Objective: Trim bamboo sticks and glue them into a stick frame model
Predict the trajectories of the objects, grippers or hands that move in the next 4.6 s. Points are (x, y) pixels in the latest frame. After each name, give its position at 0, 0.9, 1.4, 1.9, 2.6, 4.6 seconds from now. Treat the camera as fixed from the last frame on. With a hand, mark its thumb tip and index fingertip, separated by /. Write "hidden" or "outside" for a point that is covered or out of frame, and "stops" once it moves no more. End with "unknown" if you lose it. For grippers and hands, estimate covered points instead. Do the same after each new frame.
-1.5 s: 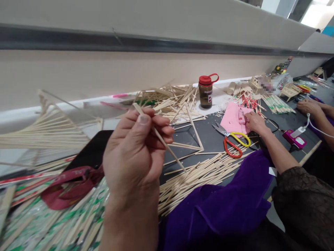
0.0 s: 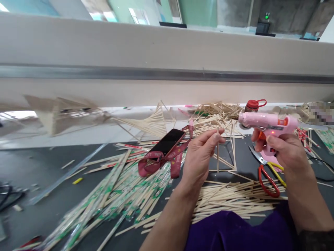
bamboo stick: (218, 149) (228, 160) (228, 160) (227, 160) (225, 162) (169, 125)
pink hot glue gun: (271, 125) (273, 133) (271, 135) (271, 135) (280, 128) (264, 133)
left hand: (223, 133)/(222, 131) (230, 138)/(228, 140) (232, 138)/(229, 141) (232, 138)/(228, 142) (224, 139)/(222, 137) (145, 116)/(143, 121)
right hand: (264, 138)/(257, 141) (264, 147)/(259, 148) (261, 148)/(259, 148) (261, 149)/(258, 149) (274, 141)/(265, 143) (256, 146)/(257, 151)

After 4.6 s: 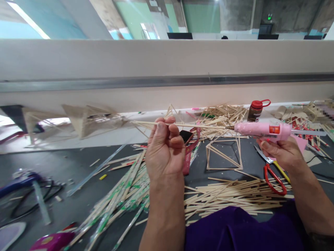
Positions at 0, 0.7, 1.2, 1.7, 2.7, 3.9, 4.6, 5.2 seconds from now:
bamboo stick: (180, 125) (178, 124) hidden hidden (227, 142) hidden (224, 145) (223, 147)
pink hot glue gun: (266, 130) (273, 114) (274, 111) (302, 137) (288, 144) stops
right hand: (259, 143)/(261, 148) (273, 130)/(265, 120) (267, 135)/(266, 115) (302, 143)/(299, 138) (235, 153)/(232, 153) unknown

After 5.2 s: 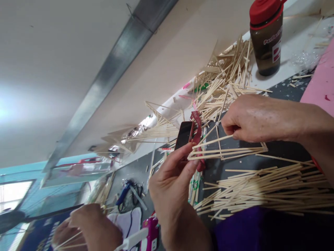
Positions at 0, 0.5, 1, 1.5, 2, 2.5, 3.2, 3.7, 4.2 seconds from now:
left hand: (199, 157)/(190, 145) (198, 156)/(190, 146) (197, 156)/(190, 146) (198, 155)/(190, 145) (196, 153)/(188, 145) (200, 150)/(188, 140) (200, 148)/(188, 139) (199, 150)/(189, 139) (198, 151)/(191, 141)
right hand: (230, 137)/(235, 144) (236, 132)/(237, 142) unknown

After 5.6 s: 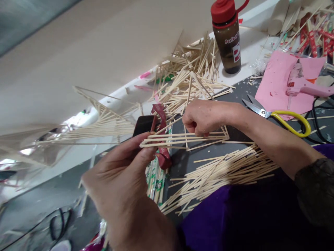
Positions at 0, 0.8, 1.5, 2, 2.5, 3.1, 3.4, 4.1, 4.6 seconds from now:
bamboo stick: (184, 135) (186, 135) (190, 132) stops
right hand: (203, 131)/(200, 136) (231, 128)/(226, 130) (231, 134)/(230, 138) (230, 135)/(229, 137) (229, 132)/(230, 137) (229, 134)/(229, 137) stops

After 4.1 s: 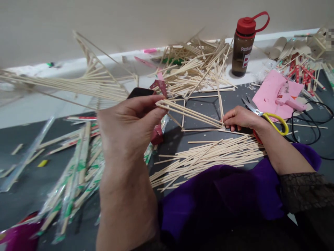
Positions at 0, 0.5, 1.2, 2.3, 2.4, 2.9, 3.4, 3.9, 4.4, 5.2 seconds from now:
left hand: (170, 107)/(164, 96) (168, 107)/(163, 96) (169, 106)/(163, 95) (171, 105)/(164, 96) (171, 105)/(165, 97) (169, 106)/(162, 96) (167, 107)/(161, 96) (167, 108)/(160, 98) (165, 110)/(159, 100) (157, 111)/(153, 102)

